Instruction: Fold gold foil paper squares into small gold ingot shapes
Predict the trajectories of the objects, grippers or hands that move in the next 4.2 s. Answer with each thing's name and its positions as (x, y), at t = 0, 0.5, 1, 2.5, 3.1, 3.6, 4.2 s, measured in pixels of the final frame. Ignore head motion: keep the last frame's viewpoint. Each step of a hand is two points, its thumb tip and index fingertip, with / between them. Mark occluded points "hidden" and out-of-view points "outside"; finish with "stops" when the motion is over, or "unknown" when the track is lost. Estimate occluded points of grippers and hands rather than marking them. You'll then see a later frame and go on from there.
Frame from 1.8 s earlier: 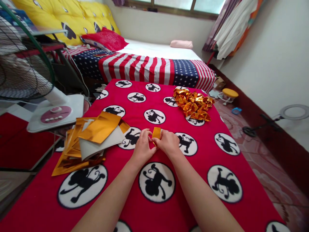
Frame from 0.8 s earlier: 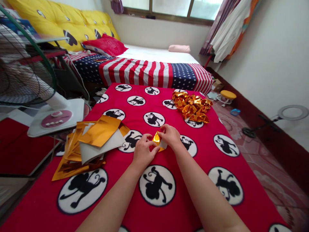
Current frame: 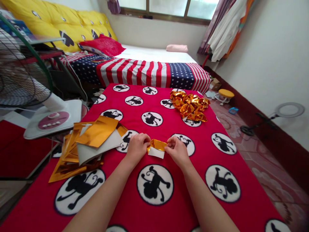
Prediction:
left hand: (149, 142)/(150, 143) (157, 144)/(159, 145) (160, 144)/(161, 146) (156, 155)/(156, 157) (153, 153)/(152, 156) stops
right hand: (167, 148)/(166, 144) (163, 152)/(163, 152) (168, 154)/(164, 148) (161, 153)/(160, 155) (159, 150)/(161, 152) stops

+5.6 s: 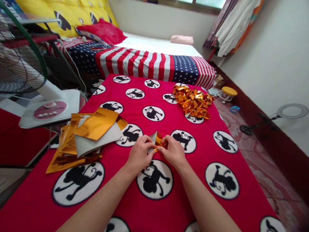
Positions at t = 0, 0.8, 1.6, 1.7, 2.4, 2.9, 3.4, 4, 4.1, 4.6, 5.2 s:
left hand: (155, 150)/(157, 148) (147, 145)/(153, 146) (149, 145)/(153, 146) (148, 145)/(154, 146) (151, 145)/(155, 145) (147, 145)/(158, 140) (151, 144)/(155, 144) (153, 146)/(155, 147) (153, 145)/(155, 147) (152, 143)/(153, 144) (152, 142)/(152, 143)
right hand: (161, 146)/(163, 145) (159, 143)/(161, 144) (159, 142)/(156, 140) (160, 142)/(156, 140) (159, 142)/(155, 139) (160, 148)/(154, 139) (161, 144)/(154, 139) (159, 141)/(154, 139) (158, 141)/(154, 139) (160, 143)/(158, 140) (159, 142)/(156, 141)

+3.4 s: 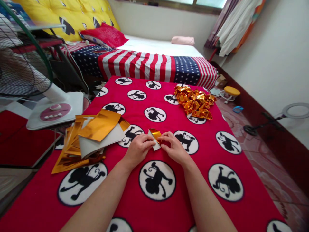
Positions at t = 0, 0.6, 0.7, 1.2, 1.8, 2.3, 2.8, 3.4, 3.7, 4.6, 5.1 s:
left hand: (153, 145)/(157, 145) (155, 147)/(157, 148) (155, 147)/(157, 148) (155, 144)/(155, 145) (154, 143)/(154, 144) (154, 143)/(157, 143) (152, 142)/(158, 142) (139, 136)/(145, 135) (142, 139)/(151, 138) (150, 143)/(151, 144) (149, 148)/(156, 146)
right hand: (163, 145)/(157, 140) (161, 142)/(156, 140) (160, 142)/(156, 140) (162, 144)/(160, 141) (162, 143)/(158, 142) (161, 143)/(158, 142) (159, 144)/(158, 142) (164, 142)/(159, 143) (167, 140)/(161, 142) (165, 147)/(161, 143) (164, 146)/(160, 144)

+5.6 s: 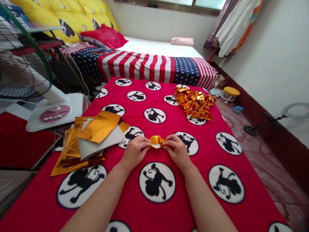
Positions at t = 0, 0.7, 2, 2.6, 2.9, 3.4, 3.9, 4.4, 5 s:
gold foil paper piece: (156, 141) (156, 140) (155, 139) (156, 139) (156, 137) (154, 141) (153, 136) stops
left hand: (150, 146)/(153, 147) (152, 146)/(153, 146) (150, 139)/(150, 139) (151, 140)/(150, 139) (150, 138)/(148, 138) (150, 141)/(150, 137) (149, 137)/(147, 138) (150, 138)/(149, 137) (153, 143)/(155, 144)
right hand: (164, 145)/(161, 146) (163, 145)/(162, 147) (163, 139)/(163, 142) (163, 139)/(162, 139) (160, 139)/(160, 138) (161, 143)/(158, 142) (159, 142)/(159, 141) (160, 142)/(158, 146) (161, 144)/(159, 144)

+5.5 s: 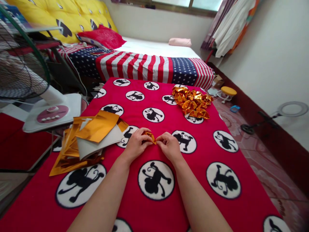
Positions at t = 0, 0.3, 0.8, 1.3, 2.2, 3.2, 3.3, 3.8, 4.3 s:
left hand: (152, 142)/(153, 143) (152, 140)/(153, 141) (152, 139)/(153, 140) (151, 140)/(151, 126) (153, 140)/(152, 135) (152, 137)/(153, 136) (152, 136)/(153, 136) (151, 136)/(150, 143) (152, 137)/(150, 144)

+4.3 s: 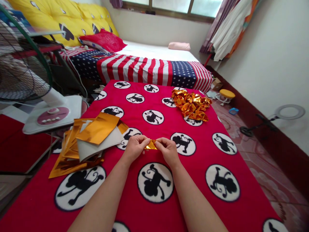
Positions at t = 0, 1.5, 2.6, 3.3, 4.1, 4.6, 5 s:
gold foil paper piece: (152, 145) (152, 137) (151, 140) (154, 142) stops
left hand: (152, 139)/(149, 146) (148, 137)/(147, 136) (146, 140)/(146, 139) (148, 140)/(145, 146) stops

